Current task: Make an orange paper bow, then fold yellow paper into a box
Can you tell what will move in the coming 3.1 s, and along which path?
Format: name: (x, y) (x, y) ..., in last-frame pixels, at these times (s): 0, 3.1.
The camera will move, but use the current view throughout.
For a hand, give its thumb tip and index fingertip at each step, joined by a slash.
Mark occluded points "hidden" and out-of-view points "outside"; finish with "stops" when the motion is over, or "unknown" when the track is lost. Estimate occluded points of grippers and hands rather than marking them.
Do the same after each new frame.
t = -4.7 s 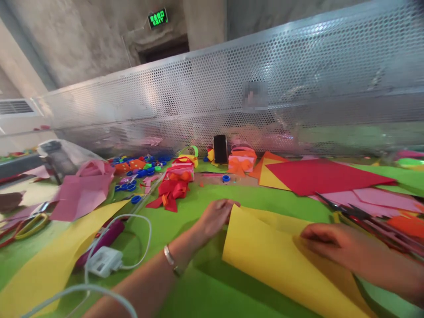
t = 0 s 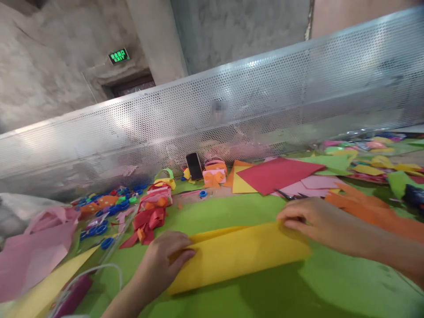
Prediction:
left hand: (193, 246)/(191, 251) (186, 237)/(191, 244)
right hand: (282, 217)/(276, 226) (284, 221)/(291, 232)

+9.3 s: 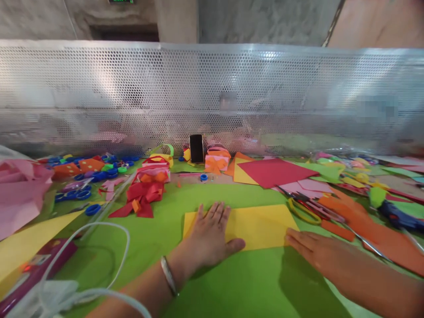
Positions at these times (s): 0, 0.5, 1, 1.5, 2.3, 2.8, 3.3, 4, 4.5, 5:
yellow paper sheet: (242, 228) (242, 220) (237, 227) (237, 229) (245, 234) (236, 235) (237, 227) (242, 180) (249, 201) (249, 195)
left hand: (247, 239)/(228, 207) (235, 235)/(221, 207) (244, 239)/(222, 207) (241, 240)/(221, 207) (211, 236)/(201, 214) unknown
right hand: (323, 258)/(283, 244) (232, 232)/(228, 220) (272, 228)/(271, 218) (250, 205)/(250, 199) (259, 207)/(248, 204) (252, 211)/(249, 205) (255, 208)/(252, 200) (255, 192)/(255, 197) (265, 184)/(262, 179) (272, 178)/(273, 179)

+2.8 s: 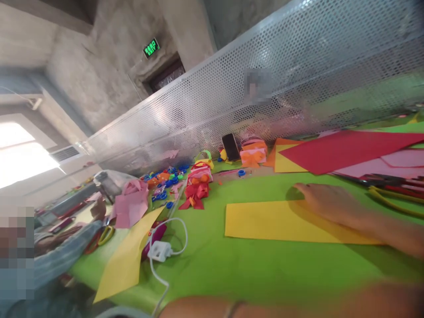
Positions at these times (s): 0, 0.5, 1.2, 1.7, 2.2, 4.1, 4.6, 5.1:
yellow paper sheet: (285, 222) (282, 213) (281, 166) (285, 186) (286, 181) (295, 207) (295, 193) (286, 202)
right hand: (303, 197)/(299, 191) (302, 193)/(299, 185) (299, 177)/(301, 182) (306, 167)/(304, 162) (317, 158)/(320, 158) unknown

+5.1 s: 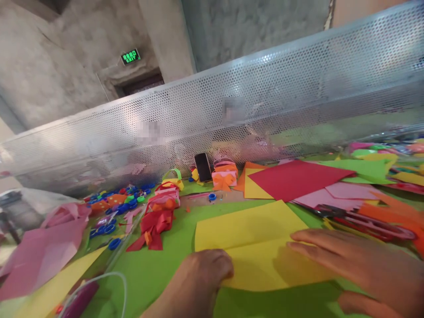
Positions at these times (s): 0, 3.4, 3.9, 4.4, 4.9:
yellow paper sheet: (258, 246) (268, 259) (267, 257) (267, 257) (272, 261)
left hand: (211, 283)/(231, 286) (213, 276)/(204, 282) (210, 278)/(204, 282) (209, 281)/(203, 284) (206, 279)/(206, 287)
right hand: (328, 292)/(289, 250) (320, 256)/(342, 267) (325, 263)/(340, 269) (323, 263)/(338, 267) (323, 266)/(333, 270)

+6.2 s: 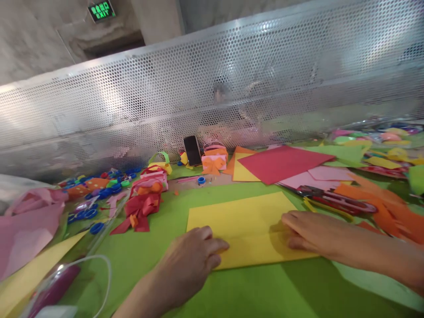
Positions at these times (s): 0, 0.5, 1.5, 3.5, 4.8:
left hand: (214, 253)/(228, 253) (222, 253)/(226, 248) (233, 247)/(219, 244) (326, 298)/(264, 232) (190, 258)/(193, 254)
right hand: (288, 239)/(294, 237) (316, 248)/(305, 234) (327, 248)/(303, 237) (264, 228)/(253, 226) unknown

